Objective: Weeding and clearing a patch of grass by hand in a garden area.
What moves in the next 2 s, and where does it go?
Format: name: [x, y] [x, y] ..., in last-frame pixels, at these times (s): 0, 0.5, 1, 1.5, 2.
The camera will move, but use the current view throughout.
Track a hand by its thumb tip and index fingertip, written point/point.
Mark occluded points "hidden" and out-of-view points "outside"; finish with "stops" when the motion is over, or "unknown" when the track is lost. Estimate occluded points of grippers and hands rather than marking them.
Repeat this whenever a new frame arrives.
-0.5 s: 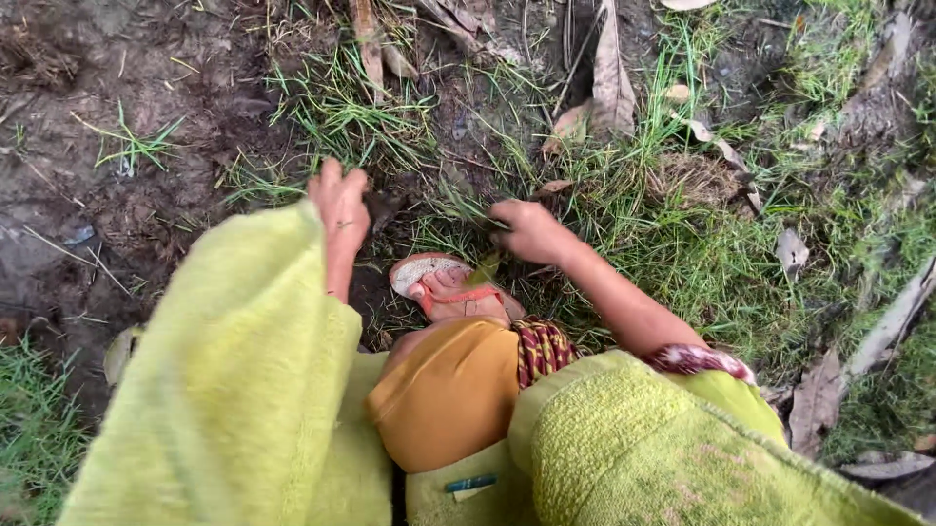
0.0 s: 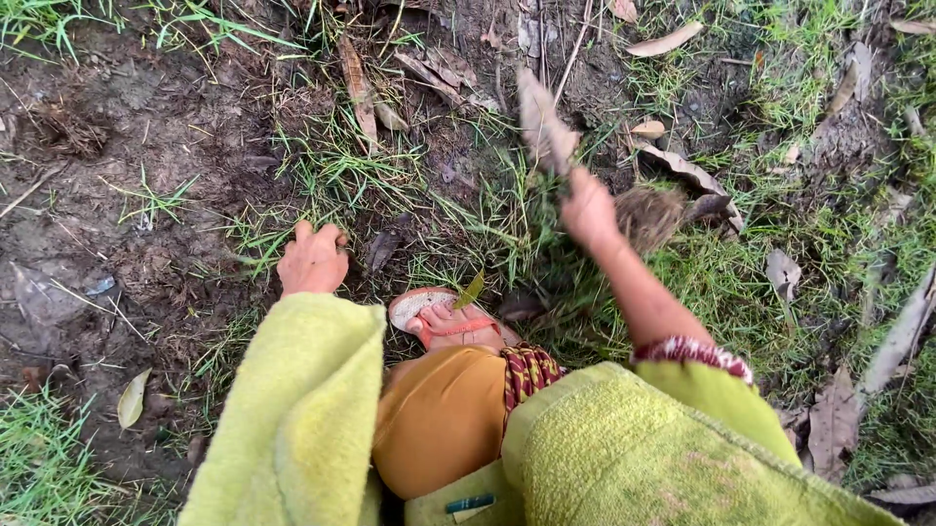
large dry brown leaf: [544, 123] [512, 162] stops
left hand: [339, 255]/[339, 241] [364, 237]/[359, 190] [364, 235]/[363, 187] [354, 234]/[356, 184] [363, 233]/[364, 185]
right hand: [565, 197]/[568, 182] [620, 82]/[609, 53] [621, 140]/[616, 136] [628, 36]/[635, 32] [659, 93]/[664, 100]

